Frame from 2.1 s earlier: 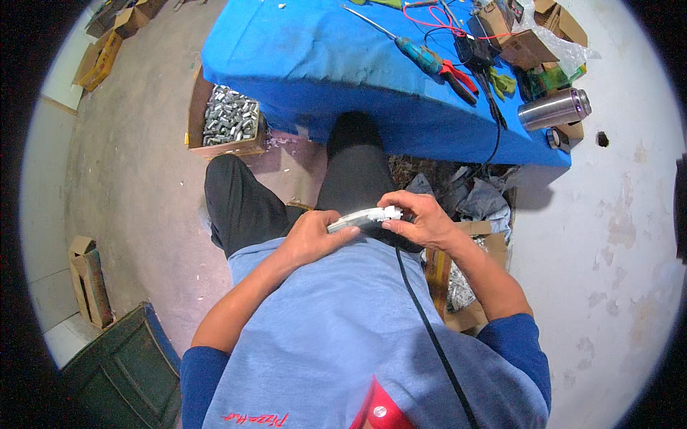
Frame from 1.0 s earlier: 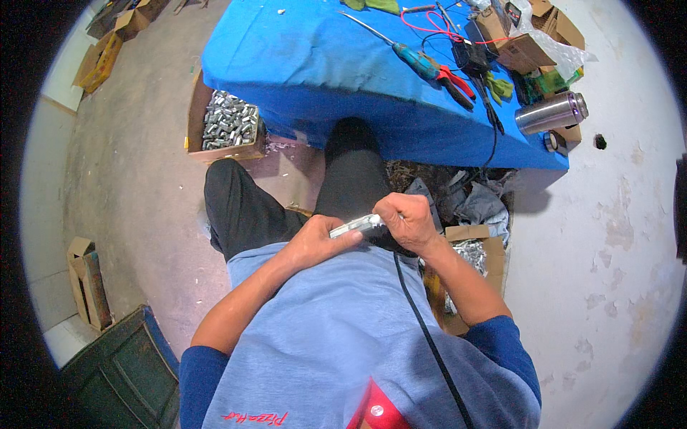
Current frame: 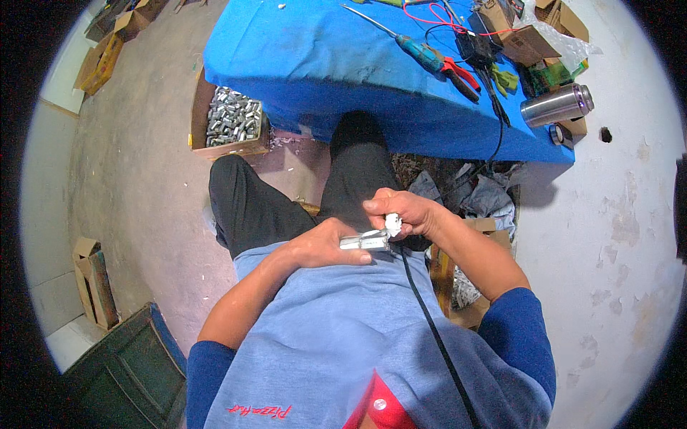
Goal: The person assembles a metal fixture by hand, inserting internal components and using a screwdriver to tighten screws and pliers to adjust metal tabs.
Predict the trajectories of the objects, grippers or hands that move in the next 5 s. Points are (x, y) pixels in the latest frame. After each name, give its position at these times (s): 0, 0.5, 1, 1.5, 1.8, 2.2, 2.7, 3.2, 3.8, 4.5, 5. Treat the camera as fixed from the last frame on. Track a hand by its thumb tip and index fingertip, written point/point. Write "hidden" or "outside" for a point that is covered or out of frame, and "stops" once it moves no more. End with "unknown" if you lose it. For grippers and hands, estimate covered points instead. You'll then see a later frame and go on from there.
silver metal fixture with white plastic insert: (365, 241) (359, 219) (353, 211) (350, 204) (353, 199) (360, 216) (360, 223) (361, 201) (331, 183) (326, 180) (323, 203)
left hand: (369, 258)/(351, 257) (363, 239)/(350, 245) (360, 235)/(344, 242) (359, 223)/(345, 238) (362, 223)/(346, 236) (364, 235)/(358, 233) (357, 235)/(352, 229) (358, 208)/(350, 229) (325, 167)/(336, 198) (332, 166)/(333, 191) (324, 169)/(333, 186)
right hand: (366, 198)/(382, 227) (379, 214)/(369, 193) (371, 201)/(361, 199) (380, 176)/(365, 178) (390, 165)/(372, 167) (398, 213)/(389, 203) (413, 211)/(394, 203) (388, 185)/(380, 179) (367, 267)/(367, 254) (347, 220)/(342, 228) (354, 227)/(347, 217)

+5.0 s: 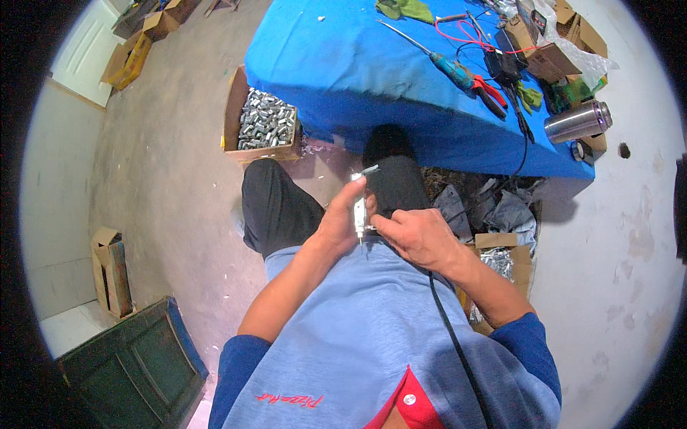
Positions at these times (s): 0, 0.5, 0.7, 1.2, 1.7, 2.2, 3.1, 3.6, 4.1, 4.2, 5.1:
silver metal fixture with white plastic insert: (360, 209) (356, 215) (355, 219) (359, 207) (358, 209) (358, 206) (357, 202) (357, 181) (379, 189) (381, 190) (398, 187)
left hand: (363, 177)/(370, 193) (357, 175)/(359, 203) (352, 182)/(357, 209) (350, 168)/(358, 195) (342, 173)/(355, 197) (344, 169)/(355, 192) (341, 166)/(357, 190) (369, 180)/(371, 196) (396, 203)/(394, 212) (400, 206)/(396, 216) (416, 215)/(404, 232)
right hand: (387, 233)/(381, 223) (365, 237)/(370, 237) (366, 246)/(374, 247) (366, 234)/(372, 248) (363, 234)/(370, 243) (362, 226)/(368, 236) (361, 222)/(360, 229) (385, 183)/(382, 176) (374, 162)/(369, 160) (373, 163)/(370, 162) (397, 138)/(383, 151)

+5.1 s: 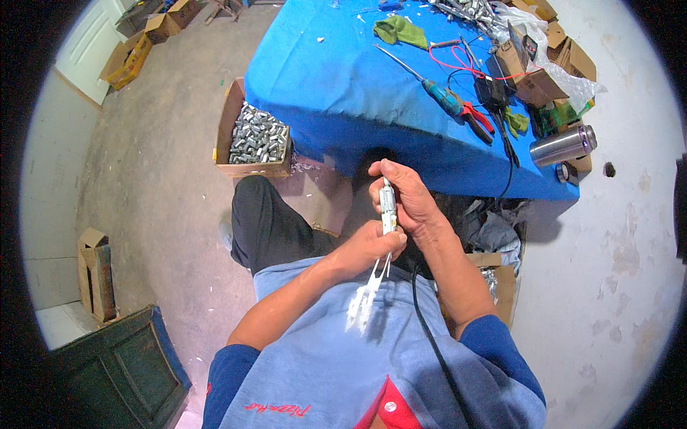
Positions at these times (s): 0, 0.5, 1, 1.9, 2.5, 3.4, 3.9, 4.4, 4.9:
silver metal fixture with white plastic insert: (388, 210) (378, 209) (382, 194) (373, 154) (353, 114) stops
teal-handled screwdriver: (433, 90) (433, 90) (433, 90) (433, 91) (442, 110) (440, 145) stops
left hand: (404, 237)/(392, 253) (392, 232)/(382, 244) (389, 222)/(377, 240) (387, 179)/(372, 210) (364, 133)/(353, 157) (362, 127)/(351, 154) (368, 128)/(362, 155) (375, 125)/(372, 153) (367, 126)/(363, 155)
right hand: (388, 163)/(374, 175) (385, 182)/(376, 180) (399, 160)/(389, 161) (447, 110)/(456, 97) (451, 127)/(453, 114) (452, 158)/(447, 141) (455, 154)/(444, 149) (458, 154)/(447, 149) (452, 156)/(444, 143)

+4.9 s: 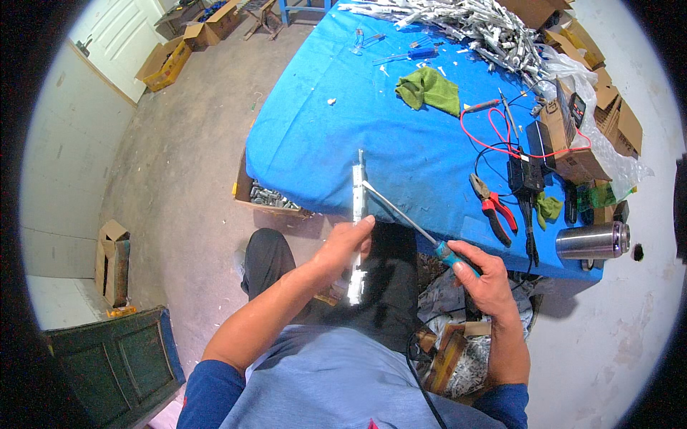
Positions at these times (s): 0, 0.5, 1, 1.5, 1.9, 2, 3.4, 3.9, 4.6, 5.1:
silver metal fixture with white plastic insert: (359, 195) (355, 197) (357, 194) (359, 191) (354, 190) (354, 189) (360, 180) (361, 180) (364, 176) (354, 175)
teal-handled screwdriver: (444, 252) (448, 237) (437, 223) (402, 228) (441, 222) (439, 225) (424, 209) (405, 226) (415, 223) (417, 237)
left hand: (371, 217)/(362, 248) (370, 222)/(362, 250) (374, 219)/(367, 248) (373, 221)/(364, 246) (370, 215)/(361, 243) (365, 210)/(359, 240) (368, 208)/(358, 234) (370, 205)/(357, 228) (373, 199)/(360, 218) (364, 198)/(348, 217)
right hand: (455, 267)/(452, 246) (465, 251)/(457, 229) (463, 236)/(452, 217) (446, 241)/(431, 214) (461, 236)/(458, 207) (459, 237)/(456, 211) (448, 219)/(452, 208) (436, 231)/(440, 221) (434, 224)/(440, 212) (432, 240)/(433, 223)

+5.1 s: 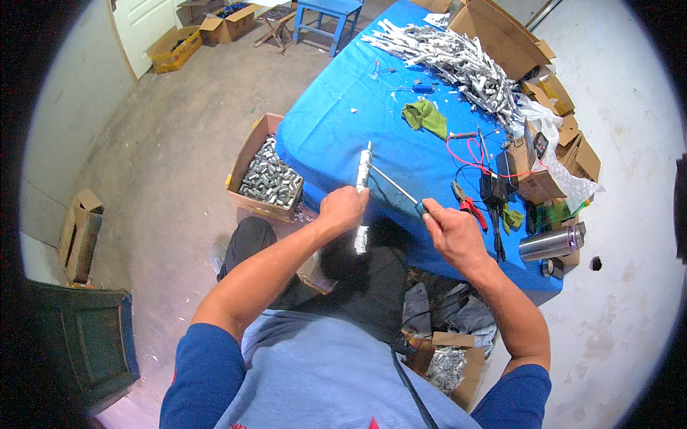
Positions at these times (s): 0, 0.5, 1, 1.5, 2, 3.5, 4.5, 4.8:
silver metal fixture with white plastic insert: (363, 172) (360, 170) (356, 171) (358, 175) (352, 175) (375, 242) (415, 259) (404, 272)
teal-handled screwdriver: (422, 208) (412, 217) (408, 217) (415, 204) (454, 200) (430, 181) stops
left hand: (369, 190)/(351, 207) (366, 189)/(348, 206) (359, 194)/(343, 211) (360, 196)/(341, 214) (356, 193)/(342, 216) (375, 261)/(359, 282) (388, 317)/(366, 316) (371, 281)/(357, 297)
right hand: (429, 217)/(429, 205) (414, 229)/(418, 212) (414, 223)/(413, 212) (418, 214)/(420, 201) (454, 207)/(456, 195) (478, 297)/(482, 292) (416, 267)/(396, 263) (409, 285)/(395, 293)

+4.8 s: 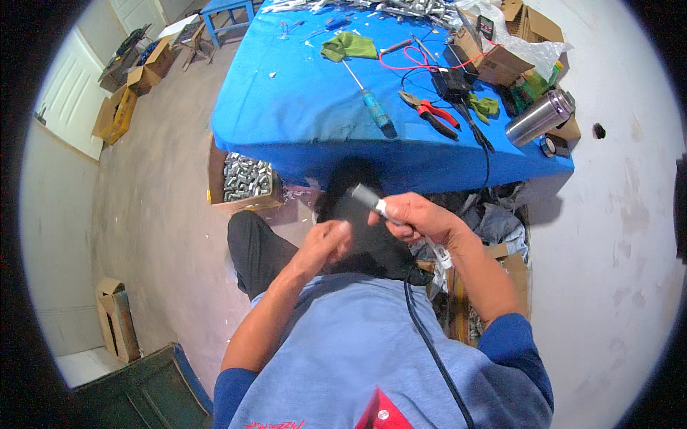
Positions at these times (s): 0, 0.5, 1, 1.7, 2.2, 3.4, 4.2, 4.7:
silver metal fixture with white plastic insert: (375, 202) (369, 253) (364, 259) (358, 293) (352, 283) (350, 260) (374, 266) (374, 269)
left hand: (346, 224)/(344, 246) (375, 267)/(361, 265) (371, 265)/(361, 262) (364, 302)/(356, 300) (364, 294)/(356, 294) (362, 267)/(359, 275) (392, 272)/(376, 283) (388, 273)/(377, 274)
right hand: (385, 213)/(376, 228) (384, 256)/(398, 248) (369, 268)/(383, 258) (364, 302)/(373, 296) (356, 292)/(365, 288) (358, 263)/(369, 259) (516, 250)/(524, 245) (379, 256)/(380, 259)

